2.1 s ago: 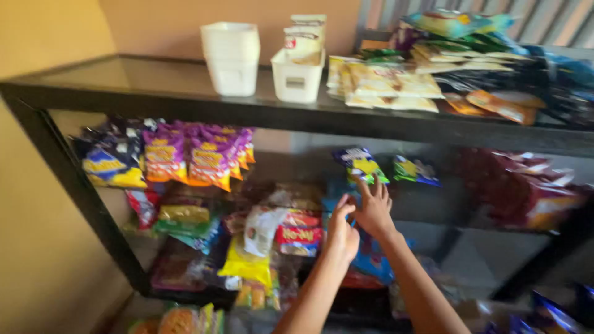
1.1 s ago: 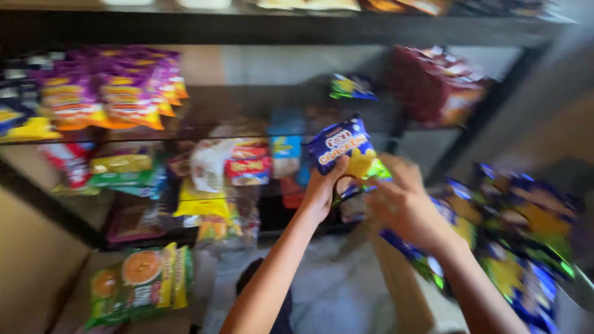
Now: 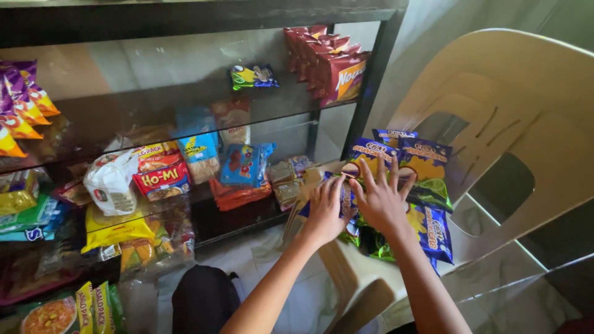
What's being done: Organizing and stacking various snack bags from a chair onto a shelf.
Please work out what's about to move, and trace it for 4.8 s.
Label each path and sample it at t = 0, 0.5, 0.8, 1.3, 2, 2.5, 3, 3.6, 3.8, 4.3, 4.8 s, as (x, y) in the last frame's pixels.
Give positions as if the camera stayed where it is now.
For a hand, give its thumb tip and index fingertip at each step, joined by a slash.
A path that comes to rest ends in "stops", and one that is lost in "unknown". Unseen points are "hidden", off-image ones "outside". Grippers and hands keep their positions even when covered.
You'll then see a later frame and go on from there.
blue fish crackers bag: (253, 77) (253, 77) (253, 77) (239, 106) (258, 231) (271, 243) (275, 250) (276, 253) (270, 243) (243, 244) (408, 189)
left hand: (352, 209)/(341, 175) (286, 161)/(279, 145) (231, 141)/(234, 135) (232, 157)/(236, 154) (239, 230)/(251, 227) (250, 237)/(269, 236) (259, 241)/(264, 238) (250, 238)/(261, 243) (241, 236)/(255, 235) (218, 248)/(232, 241) (361, 222)/(353, 196)
right hand: (353, 184)/(361, 160) (296, 171)/(285, 147) (255, 141)/(250, 129) (261, 142)/(254, 118) (293, 240)/(289, 215) (316, 237)/(308, 235) (316, 240)/(318, 251) (317, 239)/(311, 248) (304, 249)/(301, 259) (294, 264)/(297, 237) (419, 221)/(422, 206)

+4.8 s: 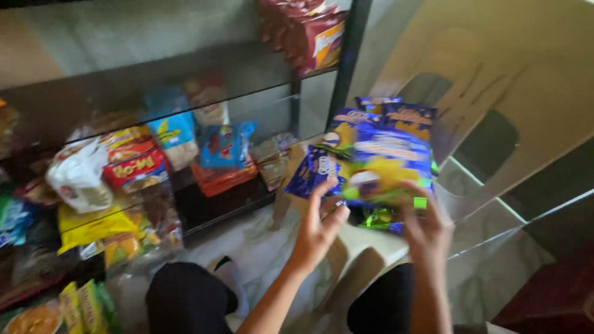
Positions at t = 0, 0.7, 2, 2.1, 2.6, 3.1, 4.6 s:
blue fish crackers bag: (351, 128) (351, 128) (499, 133) (500, 146) (475, 165) (516, 182) (516, 182)
blue fish crackers bag: (390, 167) (469, 182) (465, 206) stops
maroon Nova chips bag: (322, 45) (322, 45) (322, 45) (322, 45) (322, 45) (322, 45) (495, 92)
left hand: (341, 206)/(332, 178) (387, 169)/(383, 134) (421, 218)/(434, 182) (421, 230)/(429, 198) (411, 227)/(426, 196) (393, 173)/(404, 145) (411, 153)/(415, 117)
right hand: (404, 200)/(407, 183) (470, 203)/(483, 188) (481, 146)/(543, 130) (492, 153)/(538, 127) (460, 178)/(460, 155) (420, 156)/(419, 128) (494, 120)/(506, 89)

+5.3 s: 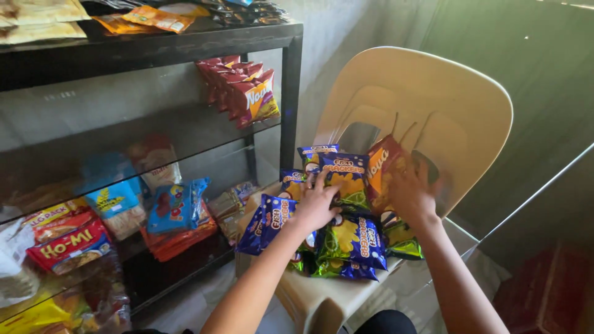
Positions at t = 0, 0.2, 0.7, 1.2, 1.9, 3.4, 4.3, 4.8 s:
blue fish crackers bag: (345, 181) (345, 181) (345, 181) (345, 181) (345, 181) (345, 181) (345, 181) (366, 185)
maroon Nova chips bag: (387, 172) (357, 154) stops
maroon Nova chips bag: (257, 98) (257, 98) (248, 123) (213, 115) (159, 154) (306, 173) (296, 176) (304, 184)
maroon Nova chips bag: hidden hidden hidden hidden (251, 139) (234, 113) stops
left hand: (339, 213)/(341, 185) (326, 197)/(321, 168) (240, 162)/(214, 136) (227, 129)/(190, 110) (162, 160)/(150, 153) (287, 236)/(289, 212) (288, 238)/(289, 213) (291, 240)/(284, 211)
right hand: (392, 188)/(392, 171) (353, 179)/(355, 161) (256, 129)/(264, 116) (262, 105)/(260, 108) (252, 134)/(264, 131) (312, 204)/(310, 174) (297, 201)/(286, 175) (351, 201)/(360, 178)

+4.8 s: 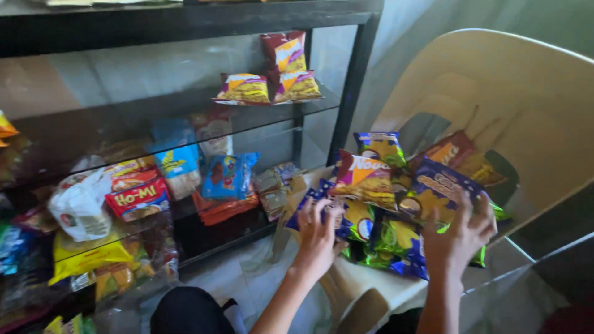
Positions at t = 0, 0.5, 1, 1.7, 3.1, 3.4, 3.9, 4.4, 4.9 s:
blue fish crackers bag: (444, 193) (450, 194) (438, 190) hidden (419, 195) hidden hidden hidden hidden
maroon Nova chips bag: (242, 89) (242, 89) (242, 89) (242, 89) (428, 147) (431, 156) (406, 159) stops
maroon Nova chips bag: (296, 87) (296, 87) (296, 87) (296, 87) (296, 87) (296, 87) (296, 87) (293, 112) (263, 116)
maroon Nova chips bag: (285, 52) (285, 52) (285, 52) (285, 52) (285, 52) (285, 52) (285, 52) (285, 52) (270, 83)
left hand: (347, 245)/(343, 212) (378, 223)/(380, 191) (377, 224)/(378, 189) (256, 159)/(243, 136) (392, 233)/(387, 193) (394, 234)/(390, 195) (373, 203)/(362, 166) (285, 143)/(270, 110) (278, 139)/(270, 113)
right hand: (429, 214)/(450, 190) (462, 211)/(468, 201) (433, 212)/(434, 194) (266, 143)/(252, 119) (432, 169)/(424, 141) (407, 182)/(411, 153) (361, 164)/(363, 136) (303, 120)/(303, 106) (304, 93)/(309, 80)

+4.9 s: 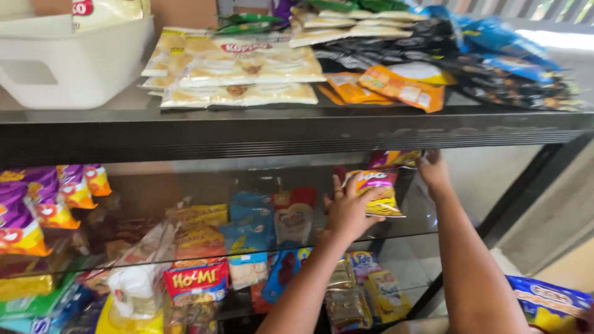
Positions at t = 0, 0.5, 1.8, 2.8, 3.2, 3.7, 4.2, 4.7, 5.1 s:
maroon Nova chips bag: (373, 192) (354, 195) (351, 188) (351, 188) (351, 188) (351, 188) (322, 258) outside outside
maroon Nova chips bag: (397, 159) (398, 163) outside outside outside outside outside outside outside
left hand: (382, 221)/(381, 187) (367, 225)/(369, 191) outside outside/(583, 262) outside/(579, 305) (311, 233)/(309, 220) (282, 260)/(315, 247) outside outside
right hand: (418, 159)/(428, 145) (409, 162)/(413, 164) outside outside outside (346, 241)/(347, 200) (336, 280)/(331, 263) outside outside

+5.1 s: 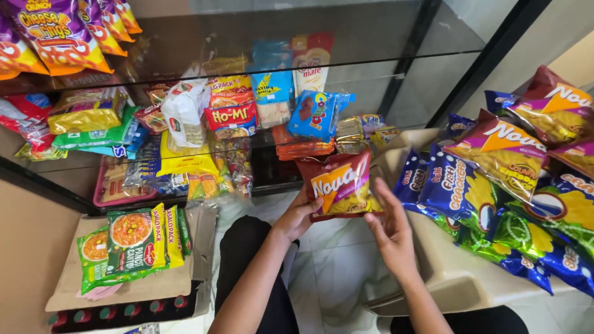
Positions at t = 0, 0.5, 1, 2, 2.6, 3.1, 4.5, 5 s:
maroon Nova chips bag: (340, 186) (342, 204) (337, 219) (578, 156) (586, 155) hidden hidden hidden
bunch of purple cheese rings bags: (74, 32) (74, 32) (74, 32) (74, 32) (74, 32) (74, 32) (188, 45) (218, 77)
left hand: (323, 199)/(325, 175) (310, 190)/(312, 171) (308, 192)/(308, 196) (515, 178)/(526, 150) (509, 184)/(528, 137) (306, 144)/(284, 106) (207, 80)/(143, 40) (255, 118)/(193, 79)
right hand: (363, 219)/(374, 187) (382, 216)/(373, 202) (374, 218)/(365, 211) (581, 197)/outside (553, 201)/outside (338, 171)/(335, 141) (245, 39)/(250, 23) (299, 103)/(311, 74)

